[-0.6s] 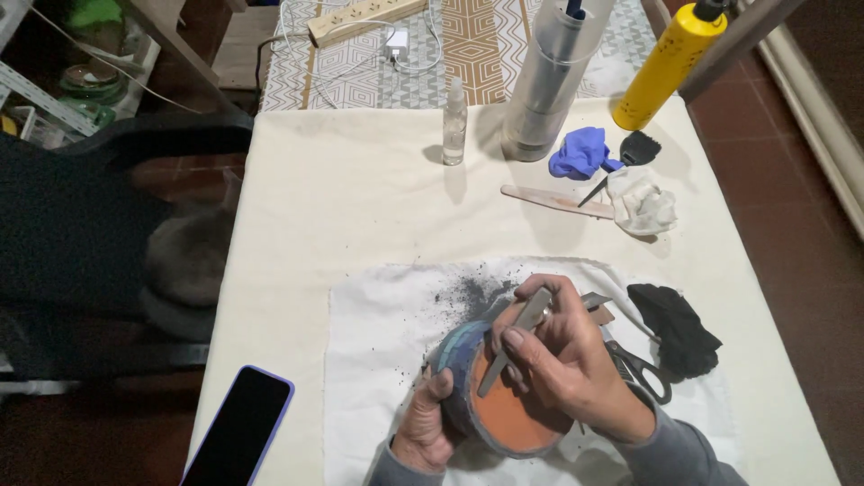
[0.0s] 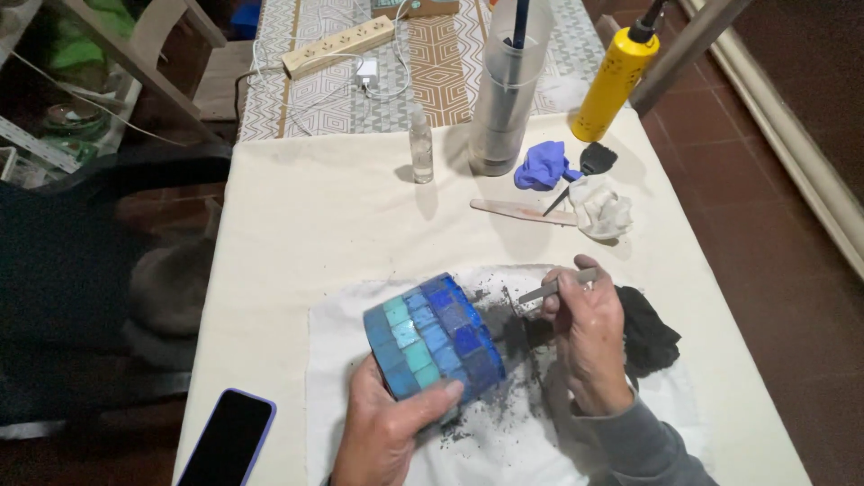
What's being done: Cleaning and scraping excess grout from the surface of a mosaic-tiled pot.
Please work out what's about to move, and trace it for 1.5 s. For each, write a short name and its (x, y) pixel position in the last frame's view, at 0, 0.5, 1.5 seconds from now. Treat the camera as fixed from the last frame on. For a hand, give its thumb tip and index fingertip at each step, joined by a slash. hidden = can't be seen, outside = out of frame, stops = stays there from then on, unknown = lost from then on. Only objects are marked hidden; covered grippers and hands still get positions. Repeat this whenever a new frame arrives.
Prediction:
blue mosaic-tiled terracotta pot: (433, 346) (450, 347) (488, 361)
gray metal scraping tool: (556, 285) (541, 292) (577, 293)
left hand: (451, 394)/(447, 349) (406, 374)/(419, 317) (436, 363)/(462, 318)
right hand: (565, 279)/(575, 257) (563, 290)/(557, 277) (590, 283)/(599, 259)

